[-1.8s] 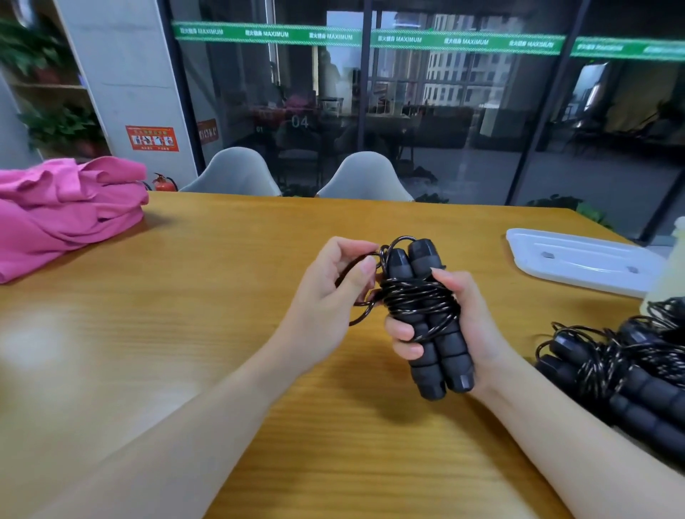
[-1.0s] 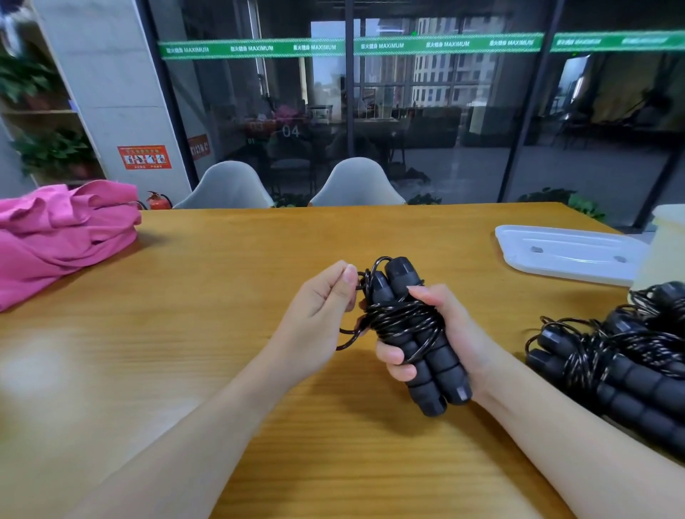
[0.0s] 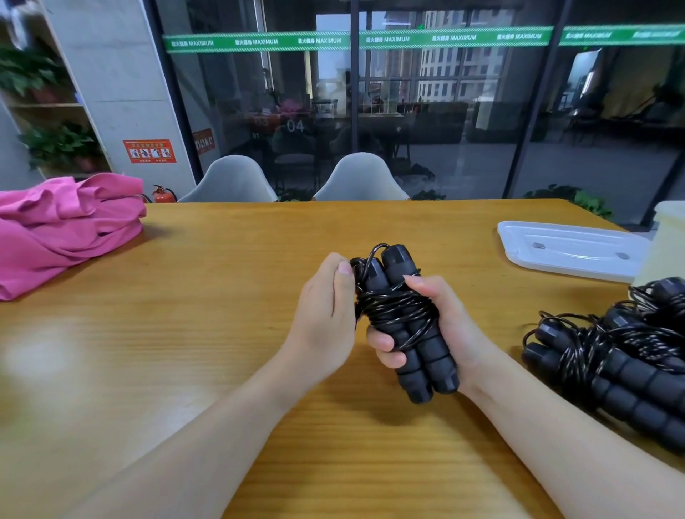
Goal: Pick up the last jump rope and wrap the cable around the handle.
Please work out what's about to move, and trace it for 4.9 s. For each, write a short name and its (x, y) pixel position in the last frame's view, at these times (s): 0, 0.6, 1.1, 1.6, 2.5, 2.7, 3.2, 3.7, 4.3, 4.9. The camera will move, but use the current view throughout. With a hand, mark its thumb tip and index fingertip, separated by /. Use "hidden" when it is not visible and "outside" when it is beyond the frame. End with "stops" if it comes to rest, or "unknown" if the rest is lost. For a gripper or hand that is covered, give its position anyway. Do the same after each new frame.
black jump rope: (405, 319) (407, 317) (409, 326) (415, 333) (414, 300) (406, 300) (395, 295) (392, 291) (408, 292) (457, 343)
left hand: (344, 259)/(349, 294) (352, 279)/(369, 263) (355, 281)/(370, 271) (354, 292)/(346, 301) (370, 266)/(375, 262) (380, 275)/(382, 261) (361, 270)/(349, 260) (349, 268)/(345, 273) (376, 285)/(374, 280) (459, 349)/(428, 328)
right hand: (397, 279)/(352, 299) (401, 281)/(367, 302) (391, 293)/(372, 321) (393, 298)/(373, 327) (392, 276)/(399, 265) (399, 297)/(392, 257) (365, 310)/(393, 254) (373, 295)/(396, 248) (393, 279)/(421, 246) (453, 321)/(474, 293)

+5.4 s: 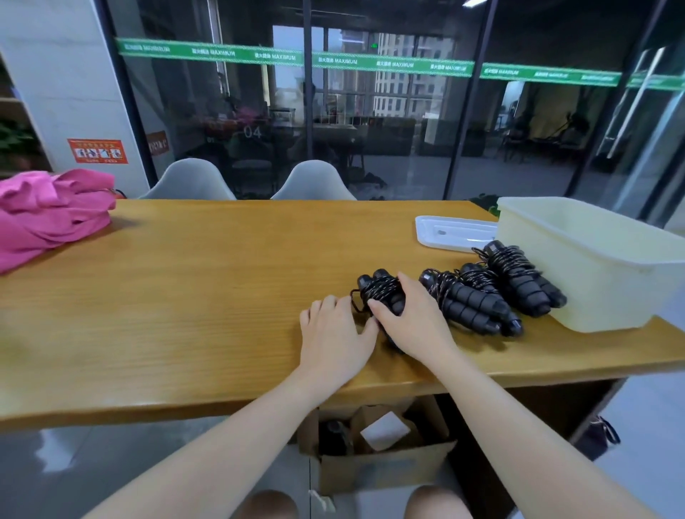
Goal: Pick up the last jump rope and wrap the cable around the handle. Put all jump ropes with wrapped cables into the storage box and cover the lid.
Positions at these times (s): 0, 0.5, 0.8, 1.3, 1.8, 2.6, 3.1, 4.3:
black jump rope: (385, 300) (382, 291) (380, 290) (383, 291) (395, 290) (387, 257) (527, 158) (578, 187)
black jump rope: (462, 301) (462, 301) (462, 301) (462, 301) (436, 291) (428, 261) (582, 162) (592, 241)
left hand: (375, 311)/(356, 307) (370, 292)/(369, 273) (371, 295)/(361, 283) (400, 292)/(373, 288) (419, 293)/(379, 294) (403, 255)/(381, 261) (541, 154)/(523, 166) (579, 197)/(566, 187)
right hand: (372, 296)/(401, 267) (379, 300)/(400, 268) (387, 296)/(401, 272) (410, 312)/(409, 278) (431, 316)/(441, 264) (411, 262)/(426, 246) (561, 158)/(575, 147) (574, 209)/(584, 249)

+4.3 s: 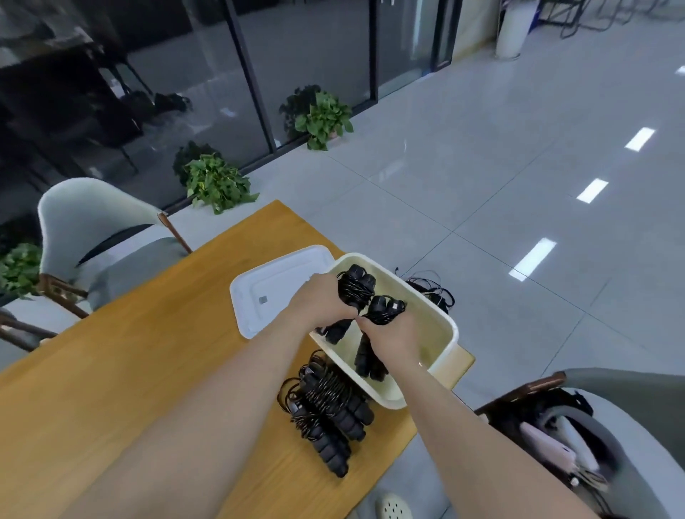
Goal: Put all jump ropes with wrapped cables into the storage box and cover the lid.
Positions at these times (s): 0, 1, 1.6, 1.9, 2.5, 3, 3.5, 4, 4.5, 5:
black jump rope: (378, 332) (364, 329) (351, 334) (358, 330) (358, 330) (358, 330) (358, 330) hidden hidden hidden
black jump rope: (317, 428) (317, 428) (317, 428) (317, 428) (315, 429) (308, 424) (253, 389) (343, 301) (363, 319) (365, 319)
black jump rope: (340, 396) (340, 396) (340, 396) (340, 396) (318, 386) (317, 388) (278, 362) (384, 306) (399, 326) (397, 339)
left hand: (353, 313)/(339, 307) (351, 313)/(330, 299) (302, 303)/(292, 316) (255, 402)/(250, 403) (326, 424)/(282, 391) (315, 416)/(302, 400) (258, 380)/(254, 360) (352, 291)/(357, 279) (371, 312)/(378, 305) (371, 311)/(371, 293)
right hand: (354, 316)/(377, 326) (354, 315)/(386, 327) (344, 309)/(360, 308) (290, 387)/(296, 361) (311, 401)/(326, 357) (306, 402)/(324, 361) (256, 356)/(281, 328) (374, 285)/(400, 294) (389, 312)/(414, 332) (397, 324)/(420, 338)

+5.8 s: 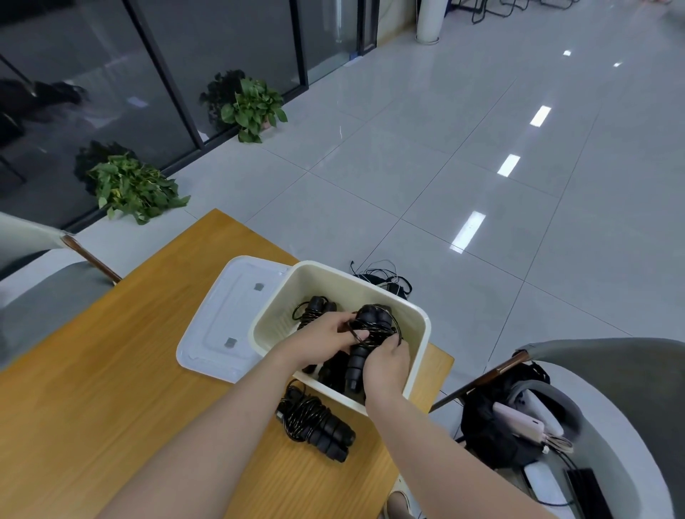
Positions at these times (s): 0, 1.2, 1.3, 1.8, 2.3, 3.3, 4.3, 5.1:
black jump rope: (366, 342) (362, 342) (360, 344) (350, 359) (350, 359) (350, 359) hidden hidden
black jump rope: hidden hidden hidden (375, 366) (377, 357) (385, 380) (382, 377) hidden
black jump rope: (315, 424) (315, 424) (315, 424) (315, 424) (310, 422) (331, 327) (311, 344) (311, 344)
left hand: (367, 331)/(371, 330) (365, 359)/(351, 327) (364, 357)/(347, 324) (261, 414)/(253, 418) (313, 398)/(285, 410) (347, 321)/(326, 303) (271, 282)/(273, 281) (192, 360)/(177, 369)
right hand: (396, 337)/(382, 340) (376, 366)/(365, 349) (371, 364)/(363, 350) (367, 357)/(373, 354) (364, 356)/(371, 350) (370, 355)/(380, 357) (312, 318)/(319, 317) (251, 299)/(258, 296)

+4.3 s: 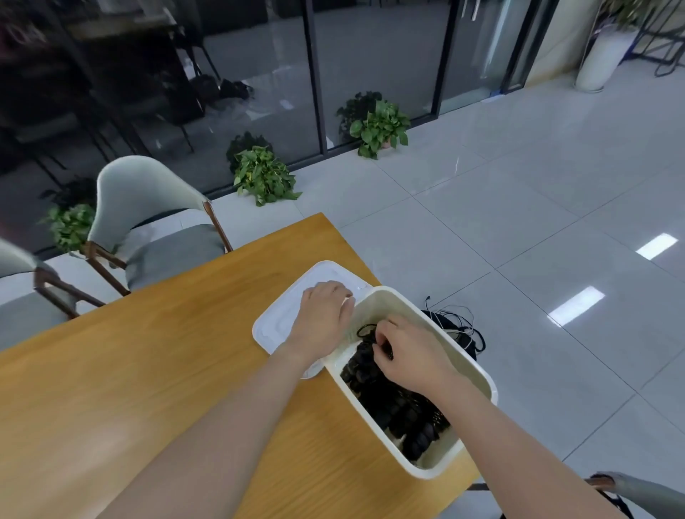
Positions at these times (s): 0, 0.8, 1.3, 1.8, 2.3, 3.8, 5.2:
white plastic box lid: (305, 318) (315, 317) (292, 295) (264, 223) (315, 261) (403, 371) (396, 371)
left hand: (349, 296)/(350, 295) (262, 337)/(249, 339) (234, 303)/(242, 312) (252, 238)/(247, 233) (255, 243)/(245, 236) (351, 311)/(345, 300) (458, 411)/(456, 349)
right hand: (375, 343)/(382, 344) (326, 303)/(333, 303) (306, 300)/(314, 293) (276, 274)/(271, 250) (373, 286)/(372, 301) (478, 431)/(485, 414) (465, 432)/(455, 435)

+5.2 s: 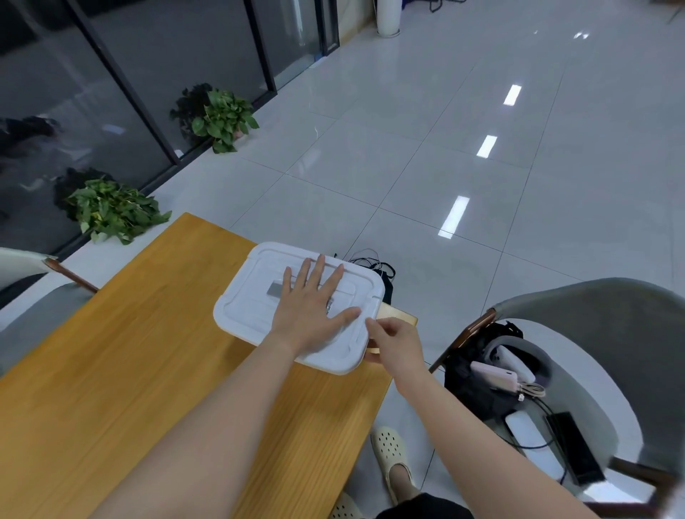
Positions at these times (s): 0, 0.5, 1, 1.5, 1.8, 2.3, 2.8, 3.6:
cream plastic storage box: (303, 321) (303, 321) (304, 330) (304, 316) (304, 314) (230, 346) (106, 469) (91, 481)
white plastic box lid: (300, 304) (298, 310) (296, 300) (293, 290) (294, 289) (210, 320) (68, 453) (56, 466)
left hand: (357, 306)/(340, 263) (346, 300)/(334, 265) (238, 314)/(241, 282) (223, 316)/(228, 318) (220, 312)/(232, 320) (127, 365)/(145, 377) outside (17, 485)/outside
right hand: (370, 320)/(366, 327) (371, 321)/(367, 331) (366, 278)/(364, 286) (360, 258)/(360, 268) (356, 257)/(356, 264) (277, 274)/(284, 284) (142, 358)/(156, 364) (73, 437)/(65, 388)

